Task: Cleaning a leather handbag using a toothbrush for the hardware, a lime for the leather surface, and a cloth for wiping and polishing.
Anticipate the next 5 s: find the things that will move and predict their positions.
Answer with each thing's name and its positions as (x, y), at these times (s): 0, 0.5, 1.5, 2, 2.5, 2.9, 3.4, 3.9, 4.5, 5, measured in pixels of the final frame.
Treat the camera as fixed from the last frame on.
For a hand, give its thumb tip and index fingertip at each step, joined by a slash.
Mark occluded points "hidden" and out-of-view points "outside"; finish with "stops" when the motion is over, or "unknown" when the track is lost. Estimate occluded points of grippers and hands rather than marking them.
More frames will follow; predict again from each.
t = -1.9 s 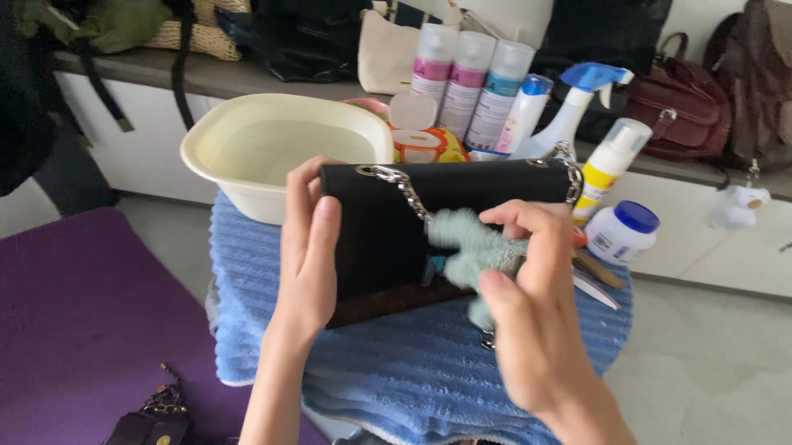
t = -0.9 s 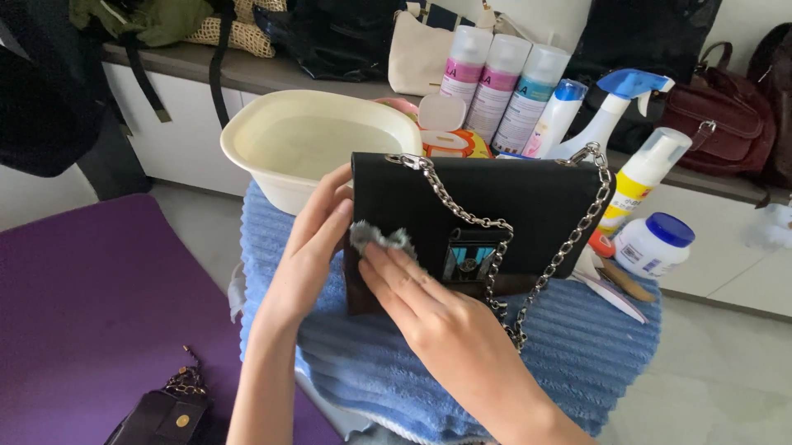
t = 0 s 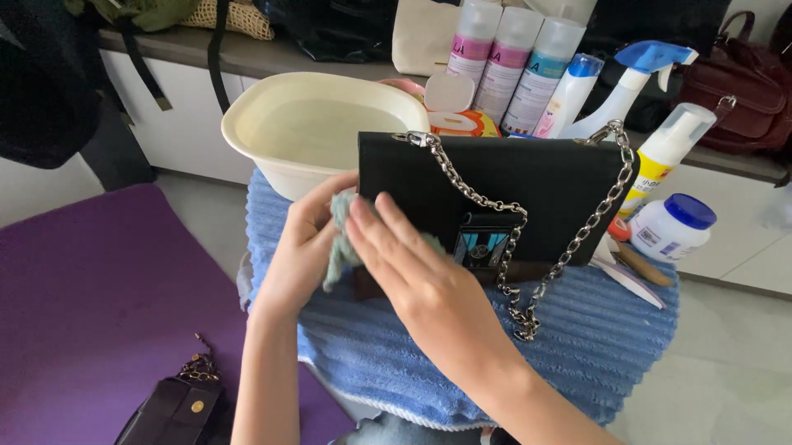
black leather handbag with silver chain: (485, 210) (491, 212) (492, 219) (493, 222) (488, 227) (511, 226) (490, 218) (476, 205) stops
small green cloth: (346, 235) (418, 319) (420, 268) (366, 312) (525, 312) (579, 266) (472, 240) (517, 295) (447, 308) (459, 295)
left hand: (358, 205)/(373, 175) (361, 201)/(380, 180) (361, 204)/(388, 187) (364, 206)/(387, 197) (413, 213)/(410, 209) (436, 202)/(400, 247) (415, 200)/(410, 192) (405, 195)/(394, 198) (401, 196)/(391, 203) (401, 195)/(385, 213)
right hand: (421, 262)/(350, 222) (480, 316)/(438, 308) (446, 241)/(430, 241) (399, 305)/(388, 305) (564, 287)/(543, 286) (630, 245)/(616, 219) (446, 294)/(430, 282) (527, 296)/(526, 286) (455, 305)/(445, 280) (484, 302)/(456, 275)

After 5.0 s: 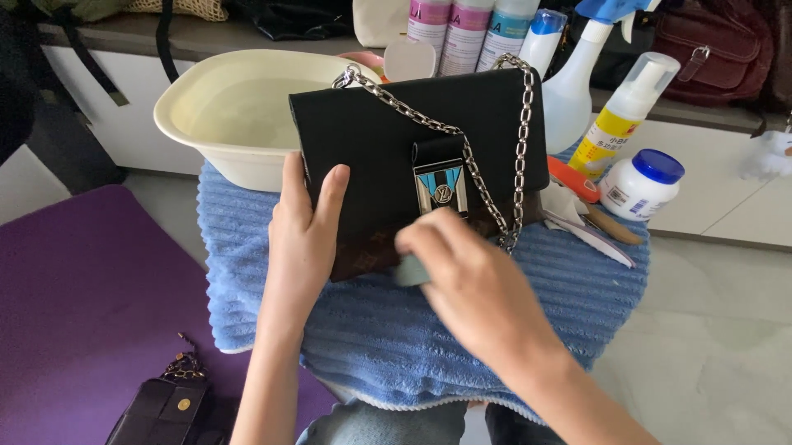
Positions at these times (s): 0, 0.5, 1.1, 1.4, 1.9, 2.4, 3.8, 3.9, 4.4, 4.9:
small green cloth: (413, 268) (438, 253) (366, 258) (486, 248) (368, 287) (357, 336) (354, 273) (383, 269) (331, 158) (377, 253)
left hand: (340, 168)/(328, 189) (342, 169)/(328, 190) (341, 171)/(336, 169) (341, 167)/(328, 194) (342, 173)/(333, 183) (341, 172)/(325, 191) (313, 164)/(315, 203) (311, 165)/(325, 149) (298, 173)/(334, 146) (326, 170)/(316, 208)
right hand: (440, 274)/(407, 248) (446, 276)/(443, 264) (380, 295)/(359, 279) (499, 254)/(491, 243) (373, 305)/(369, 303) (381, 339)/(353, 333) (382, 289)/(359, 288) (407, 258)/(381, 266) (365, 200)/(324, 167) (425, 238)/(386, 247)

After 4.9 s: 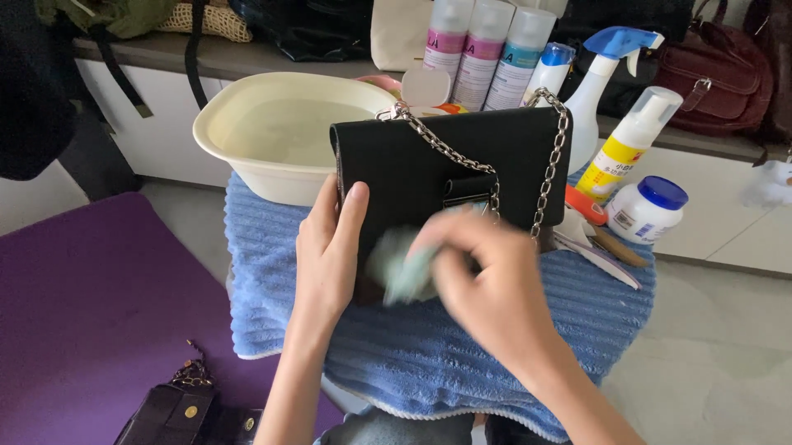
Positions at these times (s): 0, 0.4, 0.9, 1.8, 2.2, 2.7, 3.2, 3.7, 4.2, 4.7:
black leather handbag with silver chain: (448, 200) (451, 199) (454, 202) (454, 209) (456, 212) (465, 212) (468, 217) (465, 231) (468, 232) (473, 229)
small green cloth: (405, 265) (373, 220) (448, 244) (436, 165) (418, 175) (385, 327) (411, 134) (577, 150) (452, 156) (390, 153)
left hand: (359, 187)/(346, 222) (349, 183)/(364, 210) (350, 183)/(348, 224) (356, 184)/(347, 229) (354, 189)/(347, 232) (355, 186)/(341, 232) (339, 203)/(387, 202) (412, 221)/(384, 214) (408, 224)/(389, 215) (404, 222)/(386, 201)
right hand: (450, 252)/(414, 260) (403, 245)/(374, 222) (492, 236)/(457, 218) (453, 191)/(460, 141) (447, 198)/(417, 179) (412, 331)/(389, 343) (418, 198)/(388, 152) (606, 169)/(630, 105) (522, 197)/(462, 156) (460, 231)/(400, 155)

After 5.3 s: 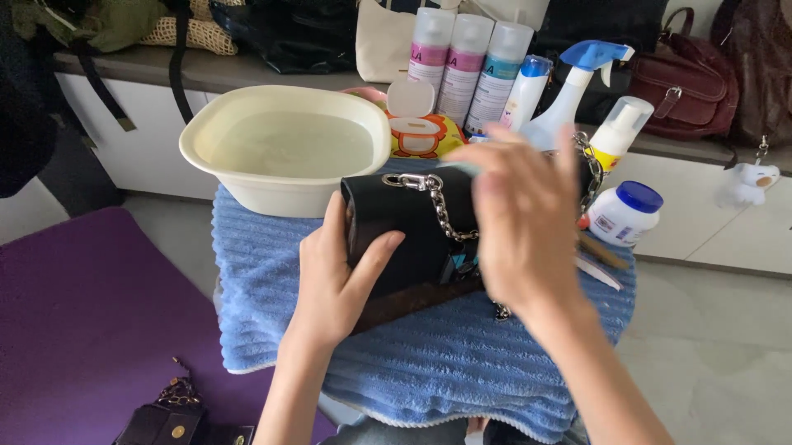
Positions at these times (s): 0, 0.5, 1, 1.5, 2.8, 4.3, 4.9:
black leather handbag with silver chain: (455, 240) (460, 243) (466, 239) (464, 243) (455, 228) (472, 231) (471, 233)
small green cloth: (468, 163) (520, 207) (451, 236) (497, 204) (515, 190) (436, 244) (410, 319)
left hand: (395, 230)/(372, 212) (399, 237)/(347, 248) (402, 235)/(361, 235) (397, 233)/(346, 245) (383, 215)/(356, 223) (381, 224)/(381, 204) (375, 224)/(380, 204)
right hand: (498, 173)/(453, 158) (544, 154)/(496, 161) (404, 115)/(379, 185) (493, 135)/(482, 201) (535, 128)/(506, 142) (453, 296)/(454, 288) (416, 337)/(403, 313)

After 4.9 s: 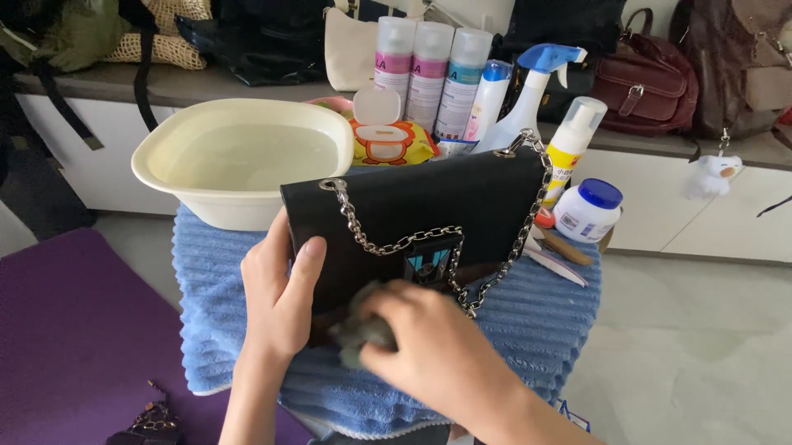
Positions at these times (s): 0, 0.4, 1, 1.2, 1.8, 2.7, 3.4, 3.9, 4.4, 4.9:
black leather handbag with silver chain: (415, 240) (411, 240) (411, 241) (407, 240) (400, 235) (400, 238) (404, 239) (404, 243) (401, 241) (516, 203)
small green cloth: (361, 329) (326, 343) (378, 340) (470, 257) (470, 305) (479, 305) (477, 279) (534, 161) (518, 253) (660, 276)
left hand: (314, 236)/(325, 215) (312, 235)/(326, 216) (319, 240)/(321, 219) (322, 238)/(326, 222) (315, 235)/(312, 246) (318, 237)/(314, 234) (322, 239)/(320, 232) (327, 245)/(319, 253) (316, 235)/(317, 197) (406, 119)/(416, 130)
right hand: (367, 347)/(355, 323) (329, 357)/(323, 331) (381, 361)/(370, 340) (517, 255)/(521, 248) (464, 295)/(462, 306) (505, 295)/(487, 286) (507, 263)/(492, 249) (533, 183)/(548, 145) (512, 237)/(507, 227) (634, 239)/(649, 270)

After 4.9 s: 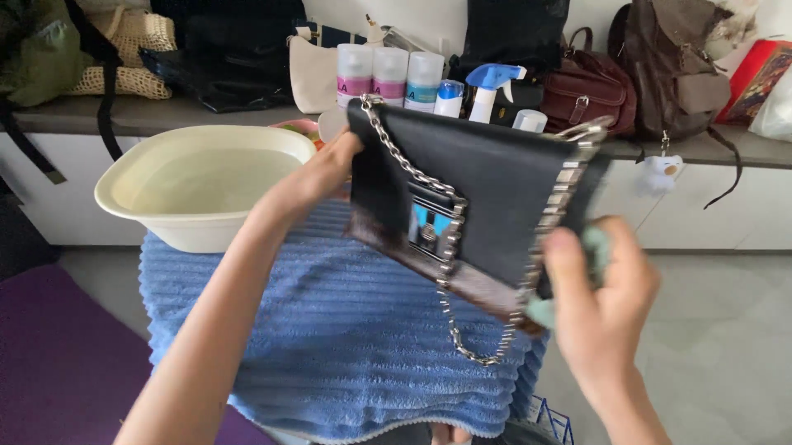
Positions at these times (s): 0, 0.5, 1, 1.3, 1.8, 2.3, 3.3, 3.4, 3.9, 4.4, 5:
black leather handbag with silver chain: (460, 210) (404, 225) (395, 237) (389, 236) (379, 239) (369, 219) (414, 226) (412, 224) (414, 215) (434, 219) (434, 225)
small green cloth: (584, 266) (467, 288) (529, 216) (390, 225) (460, 338) (425, 305) (457, 326) (458, 328) (446, 323) (492, 297) (500, 299)
left hand: (358, 141)/(368, 150) (344, 127)/(342, 131) (384, 167)/(422, 183) (389, 206)/(410, 182) (345, 190)/(361, 172) (380, 216)/(412, 205) (381, 144)/(358, 142) (365, 141)/(359, 145) (358, 137)/(331, 145) (317, 122)/(326, 112) (346, 121)/(348, 109)
right hand: (560, 235)/(575, 261) (459, 263)/(477, 301) (519, 252)/(547, 175) (413, 276)/(398, 254) (462, 301)/(450, 308) (400, 293)/(427, 263) (444, 272)/(493, 287) (444, 276)/(483, 272) (449, 254)/(474, 230) (521, 224)/(518, 214) (532, 226)/(532, 202)

